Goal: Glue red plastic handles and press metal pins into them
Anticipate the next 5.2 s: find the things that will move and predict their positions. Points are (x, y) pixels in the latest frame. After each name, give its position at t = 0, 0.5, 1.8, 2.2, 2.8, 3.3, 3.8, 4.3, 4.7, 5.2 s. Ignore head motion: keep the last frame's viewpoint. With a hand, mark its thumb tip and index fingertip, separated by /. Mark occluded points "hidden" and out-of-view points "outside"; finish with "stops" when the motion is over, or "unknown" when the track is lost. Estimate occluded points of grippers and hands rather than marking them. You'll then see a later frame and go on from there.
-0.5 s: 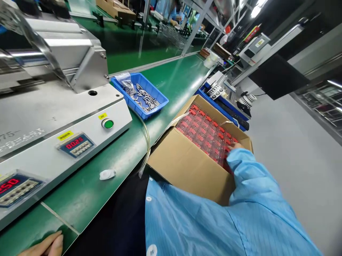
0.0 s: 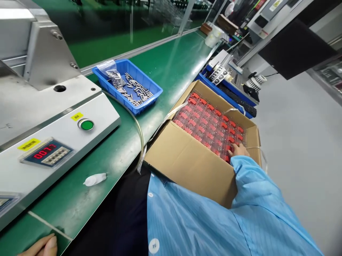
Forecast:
red plastic handle: hidden (218, 115) hidden hidden (28, 218) (34, 221) stops
small white glue bottle: (95, 179) (95, 179) hidden hidden hidden (100, 154) stops
right hand: (227, 144)/(229, 149) (207, 114)/(213, 117) unknown

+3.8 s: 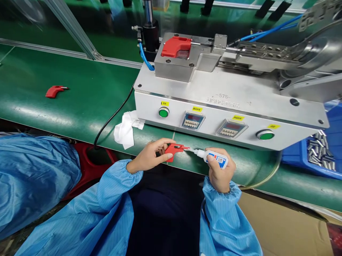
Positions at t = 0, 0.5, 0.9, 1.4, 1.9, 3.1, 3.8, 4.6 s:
small white glue bottle: (214, 158) (214, 158) (213, 158) (213, 158) (214, 158) (204, 153) stops
right hand: (207, 152)/(205, 150) (207, 152)/(205, 149) (206, 152)/(204, 150) (205, 152)/(204, 150) (207, 152)/(205, 150) (199, 152)/(201, 147) (200, 153)/(199, 145) (199, 152)/(198, 145)

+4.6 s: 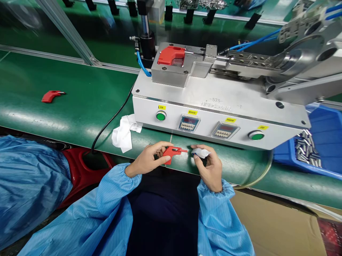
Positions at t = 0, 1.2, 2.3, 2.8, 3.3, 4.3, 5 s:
red plastic handle: (170, 55) (170, 55) (170, 55) (170, 55) (170, 55) (170, 55) outside
small white glue bottle: (200, 154) (200, 153) (201, 155) (207, 157) stops
right hand: (195, 153)/(195, 146) (194, 153)/(194, 146) (199, 159)/(206, 145) (327, 143)/(320, 142) unknown

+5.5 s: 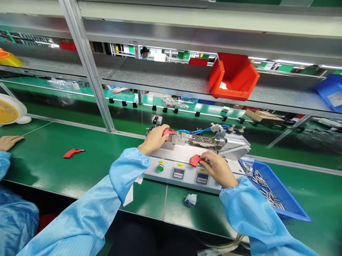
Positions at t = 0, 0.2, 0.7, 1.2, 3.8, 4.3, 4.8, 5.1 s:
red plastic handle: (196, 161) (196, 159) (80, 158) stops
red plastic handle: (168, 132) (169, 133) (163, 137) stops
red plastic handle: hidden hidden hidden hidden hidden hidden (191, 246) (167, 223)
left hand: (164, 134)/(168, 129) (165, 134)/(167, 134) (159, 168)/(159, 168) (159, 169)/(160, 170) unknown
right hand: (201, 158)/(199, 159) (201, 158)/(199, 158) (227, 180)/(225, 177) (220, 183)/(221, 182) unknown

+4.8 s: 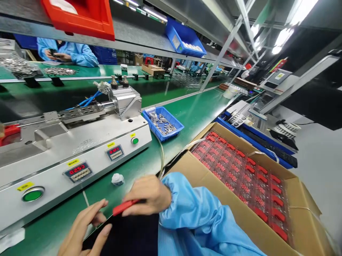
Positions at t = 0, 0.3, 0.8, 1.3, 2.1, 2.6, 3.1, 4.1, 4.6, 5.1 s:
red plastic handle: (124, 207) (97, 214) (85, 197) (85, 198) (84, 198) (84, 198) (83, 199) (93, 202) stops
small white glue bottle: (118, 179) (118, 179) (105, 174) (115, 167) (117, 167) (117, 167) (114, 166) (120, 175) stops
left hand: (104, 219)/(103, 204) (94, 220)/(96, 210) (84, 200)/(85, 190) (84, 200)/(86, 190) (83, 200)/(87, 190) (83, 201)/(86, 190) (83, 201)/(86, 190) (89, 204)/(89, 195) stops
right hand: (115, 215)/(120, 204) (129, 189)/(128, 181) (107, 178)/(110, 172) (111, 168)/(117, 163) (111, 168)/(118, 165) (112, 168)/(118, 165) (113, 165)/(118, 162) (152, 132)/(151, 132) unknown

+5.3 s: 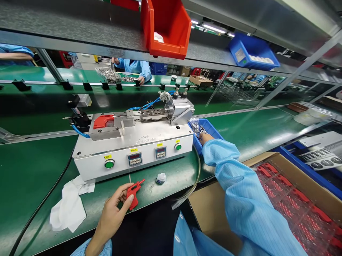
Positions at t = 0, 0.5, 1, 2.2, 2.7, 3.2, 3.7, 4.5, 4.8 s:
red plastic handle: (103, 121) (103, 121) (103, 121) (103, 121) (103, 121) (103, 121) (103, 121) (107, 115) (107, 115)
red plastic handle: (133, 192) (133, 192) (133, 192) (134, 193) (134, 193) (135, 192) (137, 186) stops
small metal pin: hidden hidden hidden (197, 135) (198, 134) (203, 126) (131, 112) hidden hidden
left hand: (131, 193)/(132, 184) (132, 194)/(132, 185) (133, 194)/(133, 186) (133, 194)/(133, 185) (133, 195)/(133, 186) (134, 193)/(135, 184) (135, 189)/(138, 180) stops
right hand: (195, 139)/(198, 138) (201, 138)/(197, 136) (200, 138)/(197, 136) (198, 138)/(196, 136) (198, 135)/(198, 134) (203, 126)/(202, 127) (130, 111)/(126, 109) (113, 110)/(112, 113) (113, 111)/(110, 112)

